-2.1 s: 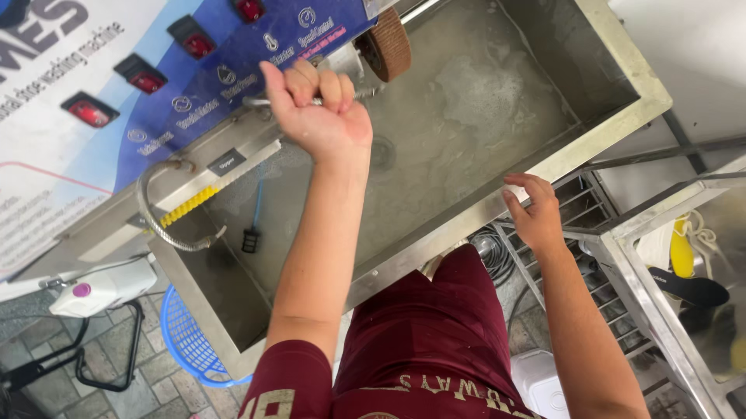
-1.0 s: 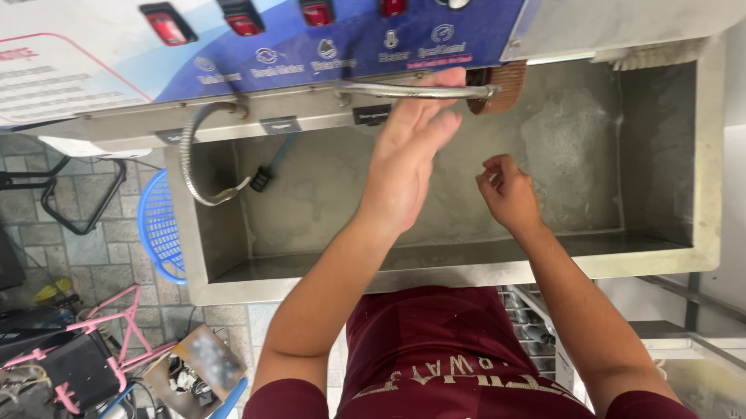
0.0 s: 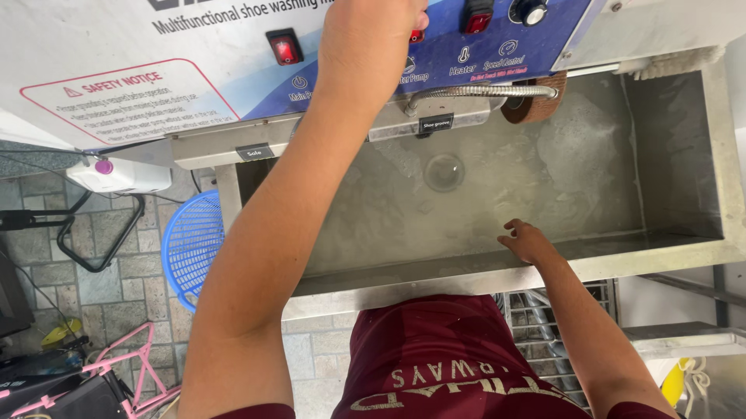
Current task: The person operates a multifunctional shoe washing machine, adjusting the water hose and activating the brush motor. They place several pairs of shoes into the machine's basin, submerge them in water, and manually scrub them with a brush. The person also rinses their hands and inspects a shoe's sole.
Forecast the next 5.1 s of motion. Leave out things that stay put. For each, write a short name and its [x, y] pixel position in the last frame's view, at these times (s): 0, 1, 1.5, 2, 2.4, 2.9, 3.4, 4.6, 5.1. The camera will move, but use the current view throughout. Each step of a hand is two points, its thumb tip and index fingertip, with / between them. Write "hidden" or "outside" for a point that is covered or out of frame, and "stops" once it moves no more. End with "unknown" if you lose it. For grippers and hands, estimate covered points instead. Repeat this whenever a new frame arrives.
curved flexible metal hose: [295, 158] [293, 161] [293, 155] [293, 156] [292, 157] [291, 156] [290, 156] [286, 160] [280, 158]
left hand: [416, 18]/[408, 19] [282, 199]/[290, 183] [305, 189]/[317, 183] [306, 189]/[316, 184] [306, 192]/[316, 185] [305, 191]/[316, 184] [305, 192]/[316, 186] [285, 209]/[291, 206] [302, 206]/[300, 203]
right hand: [500, 239]/[510, 226] [524, 170]/[534, 158] [538, 96]/[549, 86] [566, 89]/[556, 76] [563, 91]/[557, 80] [572, 77]/[563, 68] [561, 91]/[556, 78] [525, 106]/[555, 97] [517, 115]/[549, 109]

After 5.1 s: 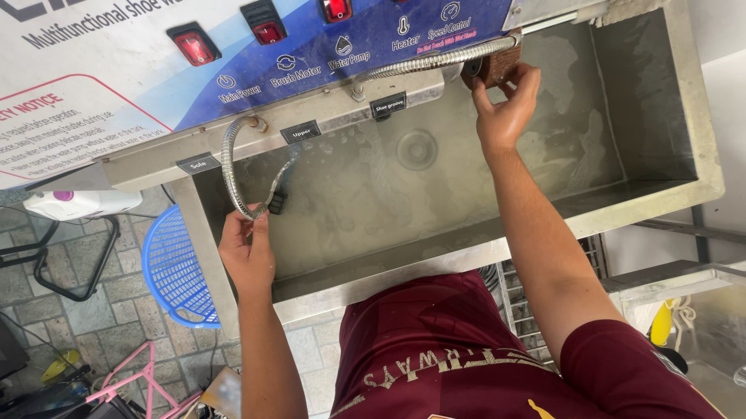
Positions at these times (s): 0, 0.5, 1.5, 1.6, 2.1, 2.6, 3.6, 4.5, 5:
round brown brush wheel: [492, 65] [494, 62] [497, 57] [495, 58] [496, 60] [492, 64] [504, 56] [498, 57] [498, 57]
left hand: [263, 213]/[261, 210] [270, 219]/[269, 215] [232, 210]/[260, 187] [238, 207]/[274, 192] [202, 200]/[218, 191] [195, 209]/[224, 195] [411, 200]/[400, 201] [523, 95]/[522, 76] [428, 167]/[422, 159]
right hand: [477, 80]/[509, 69] [467, 82]/[504, 64] [483, 57]/[515, 35] [484, 50]/[509, 37] [474, 85]/[508, 67] [481, 67]/[511, 51] [484, 78]/[518, 34] [585, 101]/[602, 70] outside

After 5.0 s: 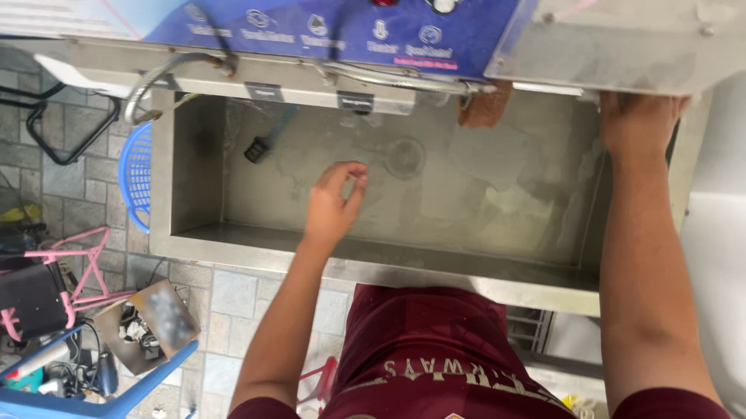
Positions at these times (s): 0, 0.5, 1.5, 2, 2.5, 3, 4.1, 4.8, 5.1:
left hand: [365, 176]/[362, 167] outside outside [343, 151]/[341, 133] [412, 272]/[414, 259] [408, 270]/[408, 257] [397, 269]/[399, 258] [394, 264]/[395, 254] [390, 261]/[391, 251]
right hand: [601, 91]/[641, 62] [589, 152]/[640, 112] [483, 222]/[498, 203] [462, 203]/[454, 195] [487, 168]/[458, 158] [509, 127]/[467, 111] [511, 120]/[490, 96] [511, 117]/[493, 89] [515, 116]/[498, 88]

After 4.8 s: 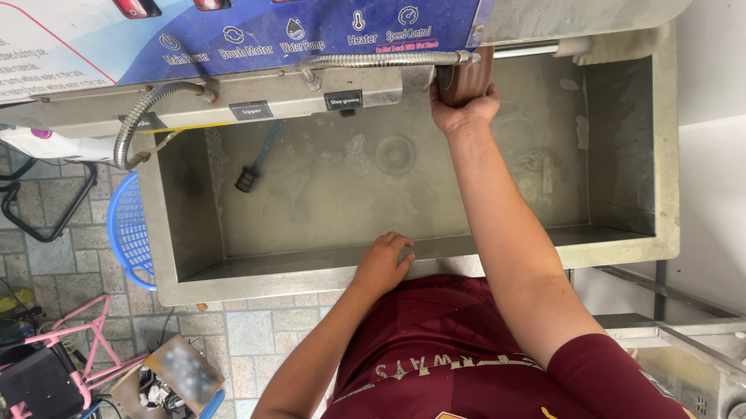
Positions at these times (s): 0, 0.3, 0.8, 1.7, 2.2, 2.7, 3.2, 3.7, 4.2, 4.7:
left hand: [411, 257]/[409, 246] [406, 255]/[405, 244] [400, 254]/[398, 244] [392, 247]/[388, 246] stops
right hand: [491, 86]/[467, 64] [495, 84]/[472, 60] [496, 84]/[472, 62] [491, 82]/[468, 61] [479, 85]/[462, 65] [474, 85]/[443, 83] [479, 87]/[446, 95] [482, 88]/[446, 93] [476, 85]/[444, 90] [491, 77]/[467, 61]

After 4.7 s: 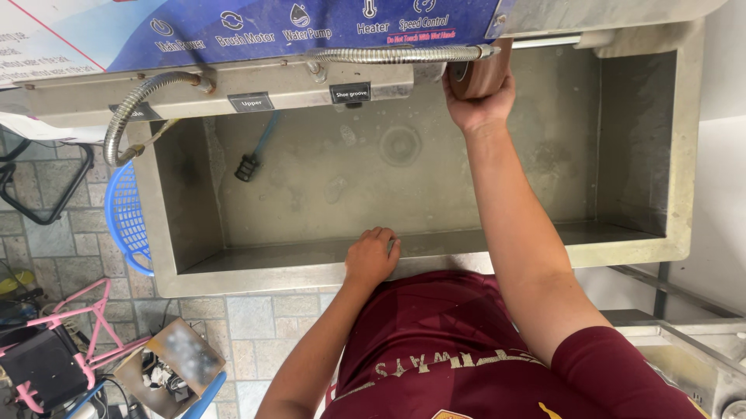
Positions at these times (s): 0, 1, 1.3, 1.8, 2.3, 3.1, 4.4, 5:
left hand: [396, 242]/[392, 240] [396, 242]/[391, 241] [396, 243]/[391, 241] [396, 242]/[392, 240] [396, 241]/[394, 237] [410, 80]/[441, 57] stops
right hand: [504, 66]/[479, 48] [506, 67]/[482, 50] [498, 72]/[477, 51] [510, 72]/[483, 50] [525, 66]/[490, 43] [602, 168]/[558, 147] [635, 145]/[580, 125] [629, 143]/[577, 125]

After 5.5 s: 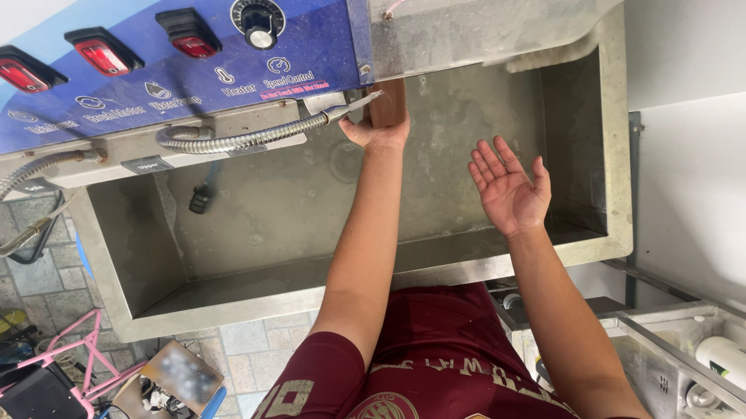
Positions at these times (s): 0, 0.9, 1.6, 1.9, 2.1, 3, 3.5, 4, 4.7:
left hand: [336, 104]/[361, 80] [331, 100]/[359, 72] [330, 97]/[356, 67] [335, 104]/[363, 78] [337, 113]/[367, 85] [216, 161]/[217, 158] [207, 193]/[216, 193] [291, 221]/[279, 213] [284, 219]/[280, 219]
right hand: [541, 155]/[496, 139] [533, 155]/[490, 141] [522, 157]/[483, 146] [520, 158]/[480, 146] [519, 158]/[480, 147] [436, 192]/[432, 181] [443, 202]/[464, 191] [392, 206]/[395, 194] [410, 205]/[418, 198]

